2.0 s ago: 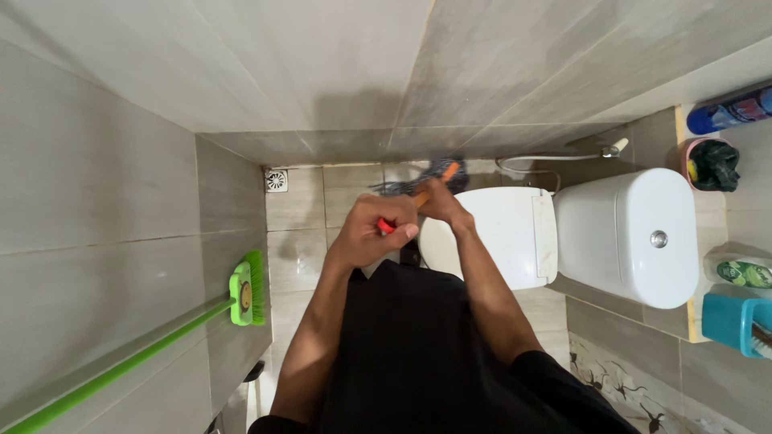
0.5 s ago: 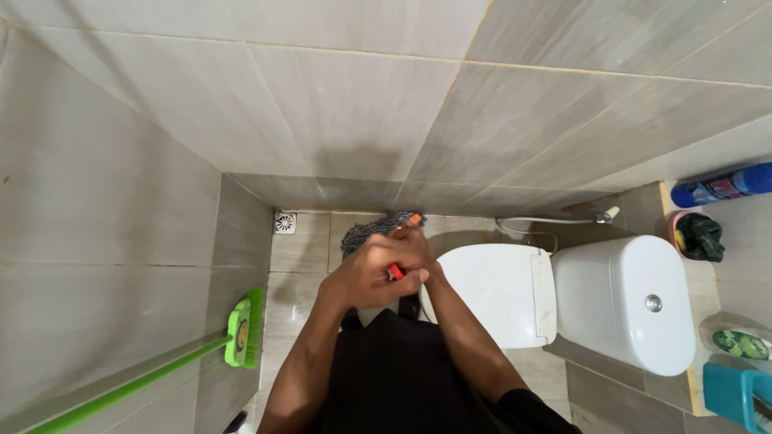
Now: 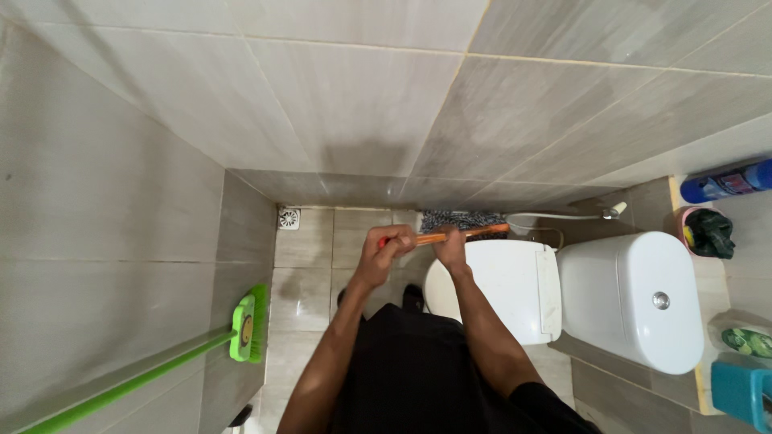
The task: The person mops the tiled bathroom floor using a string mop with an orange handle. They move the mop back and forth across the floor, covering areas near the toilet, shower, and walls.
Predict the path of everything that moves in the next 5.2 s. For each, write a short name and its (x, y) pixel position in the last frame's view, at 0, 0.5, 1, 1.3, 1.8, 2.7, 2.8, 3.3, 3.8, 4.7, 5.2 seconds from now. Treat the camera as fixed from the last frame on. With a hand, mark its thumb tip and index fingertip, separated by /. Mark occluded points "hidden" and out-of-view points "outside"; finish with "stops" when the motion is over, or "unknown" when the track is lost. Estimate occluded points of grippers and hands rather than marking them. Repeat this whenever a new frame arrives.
string mop with orange handle: (439, 237) (369, 230) (364, 231) (386, 242) (397, 250) (345, 234) (352, 229) (432, 244) (434, 250) (408, 251) (453, 251)
left hand: (405, 240)/(401, 254) (343, 235)/(335, 244) (368, 257)/(339, 253) (365, 274)/(341, 267) (348, 245)/(337, 265) (332, 214)/(327, 196) (355, 238)/(343, 212) (437, 253)/(427, 248) (441, 258)/(434, 259) (405, 253)/(403, 255) (464, 254)/(461, 260)
right hand: (431, 236)/(431, 233) (352, 239)/(354, 229) (347, 245)/(349, 241) (374, 243)/(382, 246) (393, 248)/(401, 252) (351, 219)/(353, 231) (384, 201)/(384, 218) (509, 212)/(513, 245) (516, 223)/(519, 255) (471, 227)/(480, 254) (490, 239)/(499, 275)

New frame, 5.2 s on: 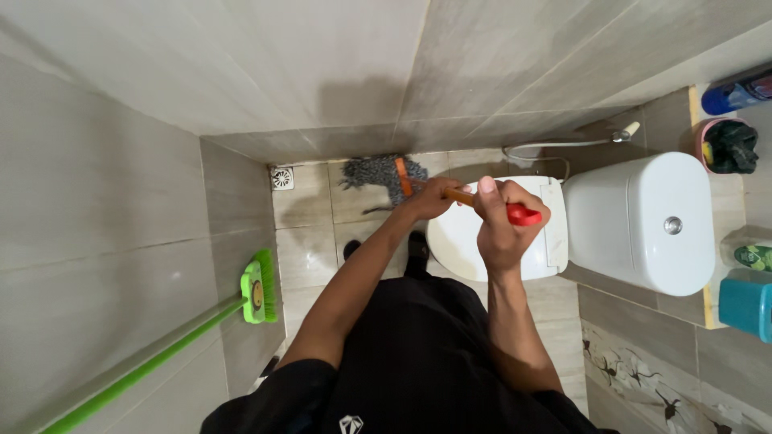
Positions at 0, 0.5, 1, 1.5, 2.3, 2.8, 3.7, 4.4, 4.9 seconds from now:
string mop with orange handle: (452, 194) (405, 200) (381, 198) (446, 201) (439, 197) (379, 192) (471, 210) (353, 193) (383, 197)
left hand: (465, 195)/(462, 201) (408, 211)/(408, 207) (383, 204)/(372, 198) (452, 206)/(450, 198) (442, 205)/(446, 195) (379, 200)/(377, 193) (475, 215)/(470, 211) (358, 202)/(357, 196) (383, 200)/(385, 196)
right hand: (490, 183)/(501, 222) (475, 189)/(487, 210) (444, 180)/(460, 205) (460, 208)/(482, 235) (468, 195)/(484, 221) (431, 186)/(454, 206) (491, 216)/(508, 249) (379, 198)/(404, 208) (416, 200)/(436, 220)

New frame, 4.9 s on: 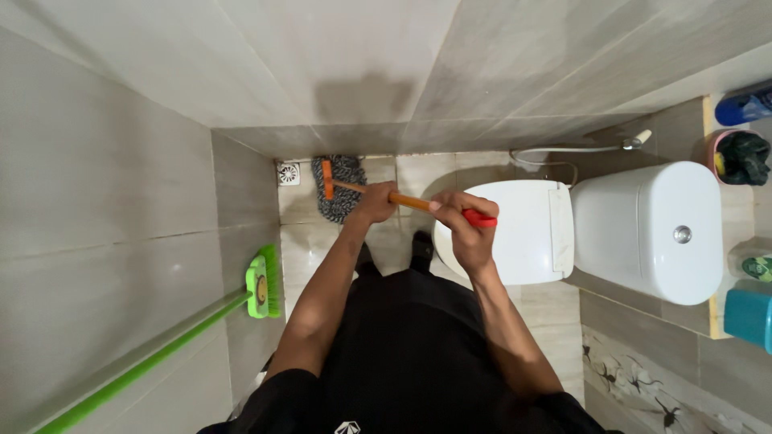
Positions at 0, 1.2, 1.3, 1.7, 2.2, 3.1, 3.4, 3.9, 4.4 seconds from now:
string mop with orange handle: (397, 199) (399, 204) (370, 206) (388, 207) (447, 226) (378, 213) (408, 209) (465, 217) (423, 202)
left hand: (393, 200)/(396, 196) (398, 210)/(399, 205) (371, 211)/(372, 203) (386, 205)/(383, 203) (450, 220)/(447, 218) (379, 213)/(378, 207) (403, 208)/(397, 205) (461, 220)/(457, 216) (417, 204)/(415, 201)
right hand: (437, 205)/(457, 227) (443, 220)/(456, 228) (397, 225)/(414, 233) (423, 221)/(444, 240) (459, 264)/(469, 276) (449, 233)/(473, 247) (498, 231)/(524, 249) (529, 252)/(555, 273) (461, 211)/(474, 228)

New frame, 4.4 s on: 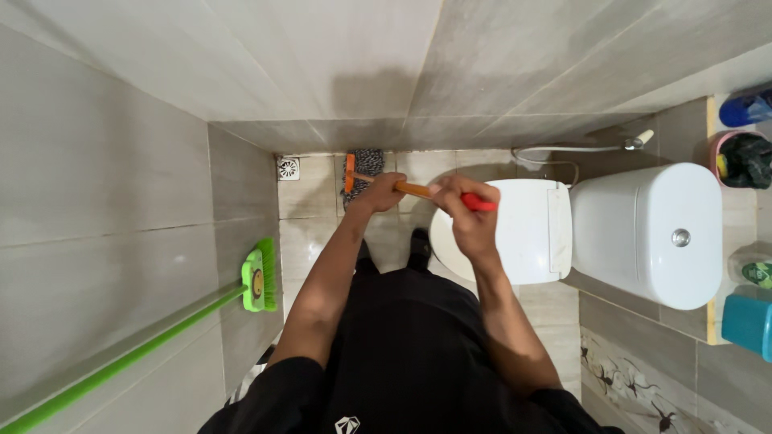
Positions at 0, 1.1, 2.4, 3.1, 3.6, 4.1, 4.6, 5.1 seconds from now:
string mop with orange handle: (405, 188) (471, 205) (458, 214) (433, 204) (357, 190) (440, 209) (444, 215) (367, 197)
left hand: (404, 192)/(402, 189) (470, 212)/(471, 210) (463, 212)/(461, 210) (435, 206)/(434, 203) (361, 194)/(360, 190) (458, 205)/(447, 207) (458, 212)/(451, 213) (376, 202)/(377, 198)
right hand: (435, 192)/(447, 210) (537, 213)/(547, 240) (503, 250)/(496, 260) (486, 228)/(493, 240) (418, 203)/(423, 215) (492, 243)/(489, 253) (467, 248)/(468, 252) (424, 207)/(433, 215)

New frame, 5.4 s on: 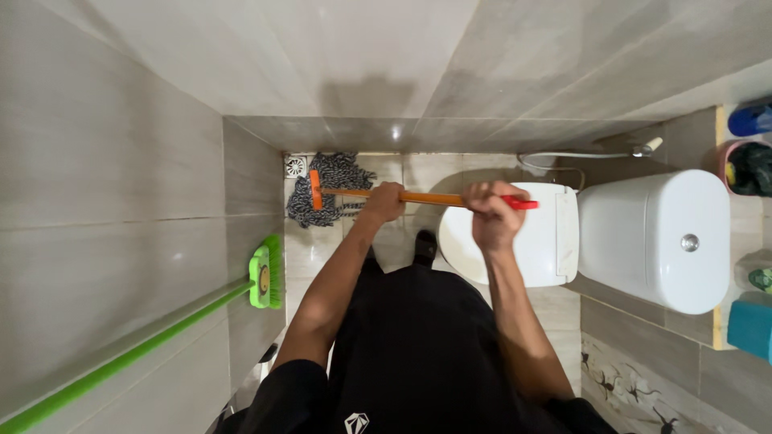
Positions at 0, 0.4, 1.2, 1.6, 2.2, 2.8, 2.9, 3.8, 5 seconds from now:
string mop with orange handle: (409, 197) (492, 211) (461, 206) (390, 206) (501, 212) (511, 208) (498, 207) (473, 203) (400, 192)
left hand: (401, 200)/(403, 197) (493, 208)/(494, 205) (462, 210)/(458, 208) (393, 201)/(385, 204) (499, 209)/(486, 211) (497, 212)/(498, 206) (484, 211)/(482, 206) (466, 205)/(463, 203) (393, 199)/(390, 196)
right hand: (484, 202)/(495, 214) (609, 246)/(618, 266) (518, 231)/(525, 240) (468, 218)/(474, 229) (585, 248)/(589, 256) (580, 244)/(586, 251) (585, 238)/(591, 246) (571, 232)/(571, 244) (482, 203)/(486, 211)

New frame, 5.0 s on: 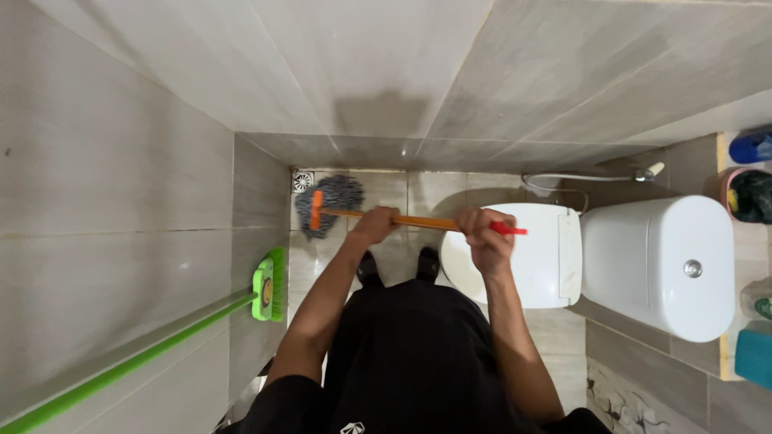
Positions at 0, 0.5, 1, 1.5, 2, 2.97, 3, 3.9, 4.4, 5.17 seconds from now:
string mop with orange handle: (402, 221) (455, 227) (503, 228) (468, 223) (408, 223) (479, 241) (481, 242) (466, 234) (533, 245) (401, 233)
left hand: (397, 226)/(395, 223) (447, 230)/(445, 227) (503, 233)/(497, 229) (464, 233)/(462, 230) (396, 228)/(395, 224) (484, 239)/(479, 238) (482, 240)/(480, 238) (449, 235)/(448, 232) (540, 234)/(515, 242) (410, 236)/(402, 233)
right hand: (478, 234)/(483, 242) (541, 256)/(549, 264) (545, 250)/(550, 254) (548, 254)/(557, 251) (480, 236)/(483, 244) (488, 279)/(503, 287) (491, 279)/(504, 286) (557, 253)/(570, 265) (575, 272)/(584, 294) (463, 257)/(473, 271)

